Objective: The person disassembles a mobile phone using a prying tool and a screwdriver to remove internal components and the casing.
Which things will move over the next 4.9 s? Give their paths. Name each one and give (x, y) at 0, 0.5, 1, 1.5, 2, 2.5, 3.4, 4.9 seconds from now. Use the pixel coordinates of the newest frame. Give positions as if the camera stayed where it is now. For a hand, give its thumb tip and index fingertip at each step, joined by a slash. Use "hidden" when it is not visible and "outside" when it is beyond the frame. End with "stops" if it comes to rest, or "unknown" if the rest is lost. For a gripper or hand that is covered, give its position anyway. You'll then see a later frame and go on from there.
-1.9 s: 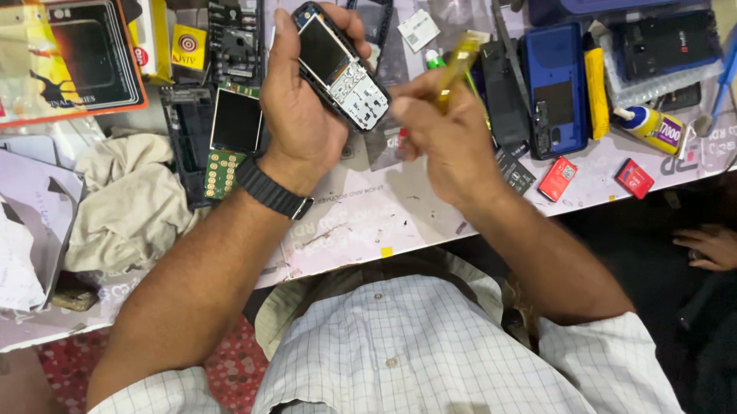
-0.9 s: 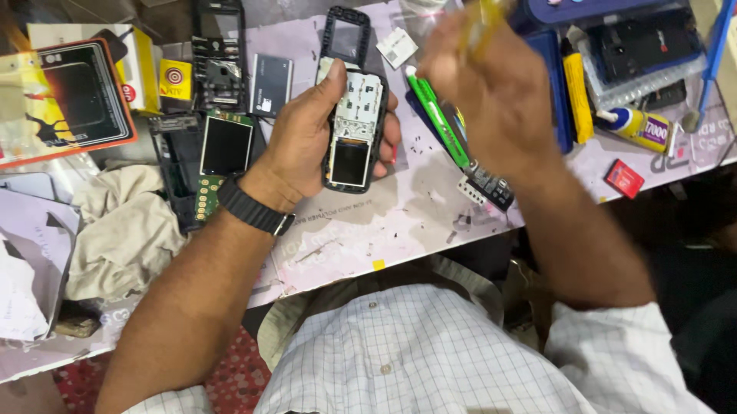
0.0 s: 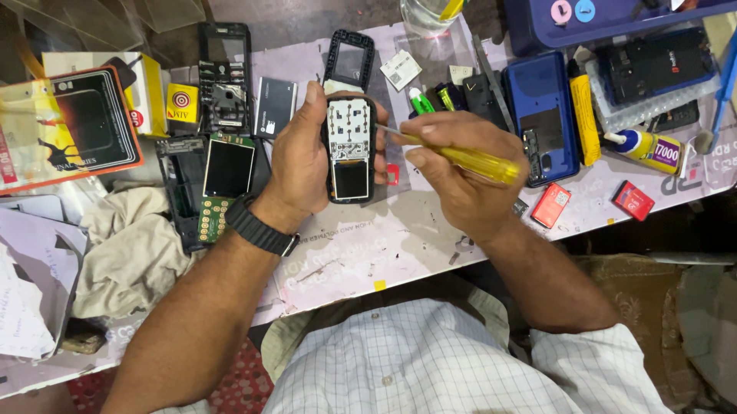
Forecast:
yellow-handled screwdriver: (455, 153) (454, 146) (462, 145) (454, 157) (454, 145) (452, 131) (454, 118) (445, 143)
left hand: (306, 82)/(377, 113) (312, 87)/(379, 114) (317, 90)/(382, 118) (320, 92)/(383, 118) (321, 93)/(380, 113) (315, 86)/(378, 115) (314, 84)/(377, 119) (299, 85)/(369, 113)
right hand: (411, 150)/(427, 133) (415, 146)/(430, 128) (425, 147)/(438, 131) (414, 143)/(434, 133) (413, 132)/(434, 125) (420, 130)/(435, 118) (427, 123)/(437, 107) (408, 140)/(420, 132)

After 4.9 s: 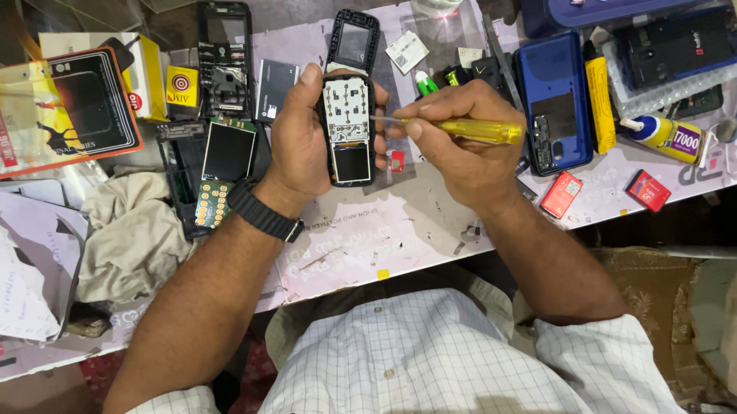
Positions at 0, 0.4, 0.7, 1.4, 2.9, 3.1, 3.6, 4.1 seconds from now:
opened keypad phone: (349, 130) (347, 132) (348, 131) (339, 123) (323, 114) (320, 112) (331, 105) (331, 101)
yellow-handled screwdriver: (454, 127) (445, 116) (446, 113) (451, 146) (410, 175) (445, 148) (474, 75) (463, 78)
green utility knife: (426, 84) (426, 84) (426, 84) (426, 84) (426, 84) (426, 84) (426, 84) (436, 101)
left hand: (304, 65)/(376, 95) (309, 66)/(377, 98) (310, 65)/(378, 100) (290, 63)/(364, 87) (265, 61)/(340, 78) (265, 58)/(340, 75) (274, 48)/(351, 69) (276, 47)/(350, 62)
right hand: (416, 123)/(428, 115) (412, 122)/(423, 110) (419, 118)/(427, 106) (415, 141)/(433, 134) (378, 162)/(397, 153) (411, 147)/(430, 131) (475, 113)/(497, 35) (461, 128)/(475, 107)

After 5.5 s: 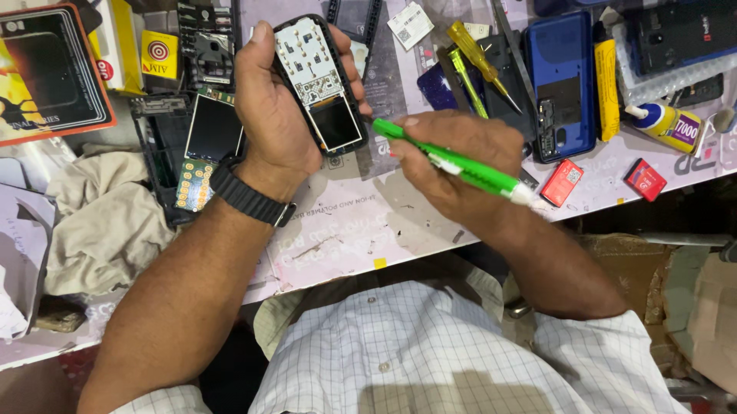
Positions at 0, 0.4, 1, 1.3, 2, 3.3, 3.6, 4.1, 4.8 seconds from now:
green utility knife: (455, 162) (454, 153) (459, 113) (465, 82) (399, 128) (389, 121) stops
flat dark metal prying blade: (455, 83) (455, 83) (455, 83) (455, 83) (455, 83) (462, 78) (449, 73) (445, 83) (423, 89)
left hand: (256, 25)/(339, 42) (259, 25)/(339, 43) (258, 22)/(337, 47) (260, 20)/(339, 49) (255, 23)/(333, 47) (266, 9)/(345, 35) (263, 8)/(344, 37) (259, 8)/(344, 36) (255, 10)/(339, 35)
right hand: (397, 141)/(415, 128) (410, 138)/(407, 128) (449, 134)/(475, 73) (441, 112)/(457, 73) (387, 159)/(406, 148) (477, 113)/(483, 102) (464, 118)/(469, 97) (459, 114)/(465, 80) (452, 117)/(453, 91)

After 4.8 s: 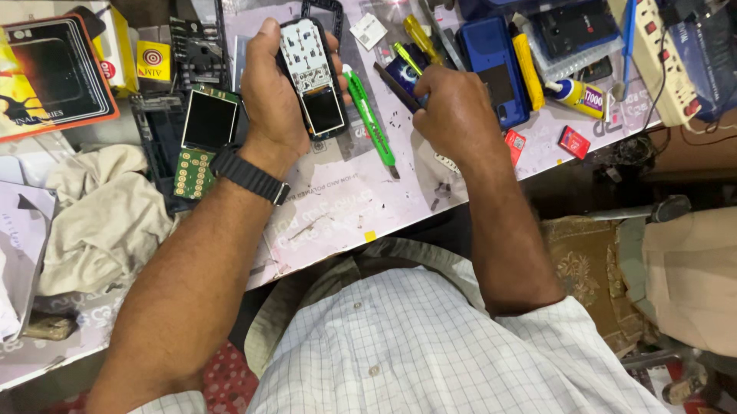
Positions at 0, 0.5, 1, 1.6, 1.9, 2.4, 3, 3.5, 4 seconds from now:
flat dark metal prying blade: (398, 89) (421, 84) (419, 104) (413, 107) (408, 114) (397, 122) (416, 107) (419, 102) (395, 123)
right hand: (424, 110)/(422, 89) (406, 92)/(411, 76) (388, 101)/(392, 94) (376, 105)/(384, 100) (375, 109)/(381, 104) (368, 113)/(376, 107) (382, 105)/(387, 105) (380, 105)/(387, 99) (366, 108)/(373, 99)

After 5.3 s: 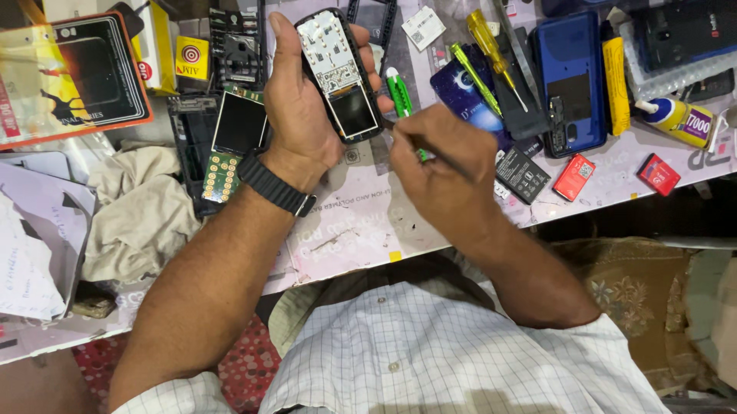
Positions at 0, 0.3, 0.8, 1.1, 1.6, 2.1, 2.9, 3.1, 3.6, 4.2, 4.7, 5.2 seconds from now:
flat dark metal prying blade: (432, 149) (459, 114) (440, 155) (422, 153) (402, 140) (450, 118) (437, 139) (449, 120) (458, 114) (454, 131) (458, 119) (455, 154)
right hand: (398, 134)/(405, 127) (415, 113)/(423, 111) (401, 128)/(411, 123) (393, 132)/(402, 127) (386, 126)/(391, 123) (406, 110)/(414, 111) (393, 120)/(403, 118) (403, 112)/(411, 110) (410, 109)/(419, 108) (410, 126)/(419, 122) (411, 115)/(419, 117) (408, 129)/(423, 128)

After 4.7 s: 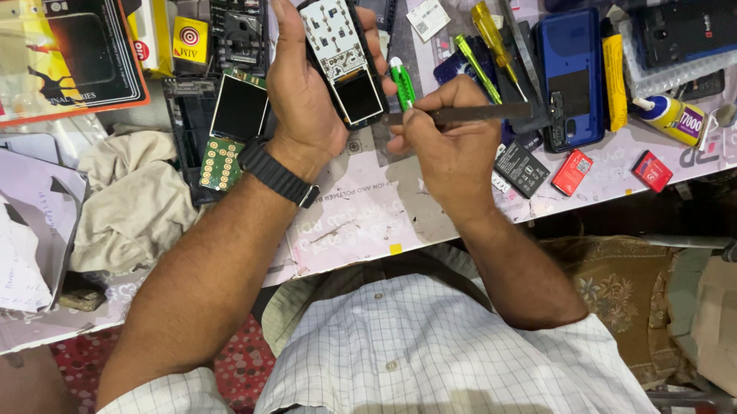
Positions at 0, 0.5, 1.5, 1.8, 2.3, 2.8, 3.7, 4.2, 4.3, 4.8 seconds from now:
flat dark metal prying blade: (459, 114) (457, 148) (452, 131) (451, 131) (451, 140) (433, 148) (408, 140) (444, 123) (446, 121) (453, 118)
left hand: (267, 0)/(366, 20) outside/(368, 19) outside/(374, 24) (336, 19)/(378, 38) (390, 65)/(381, 53) (386, 64)/(377, 58) (381, 57)/(370, 57) stops
right hand: (413, 109)/(421, 111) (410, 122)/(426, 121) (400, 112)/(416, 105) (400, 111)/(409, 103) (400, 113)/(413, 107) (393, 117)/(406, 113) (382, 102)/(388, 106) (375, 88)/(389, 87) (377, 92)/(391, 89) (379, 95)/(393, 92)

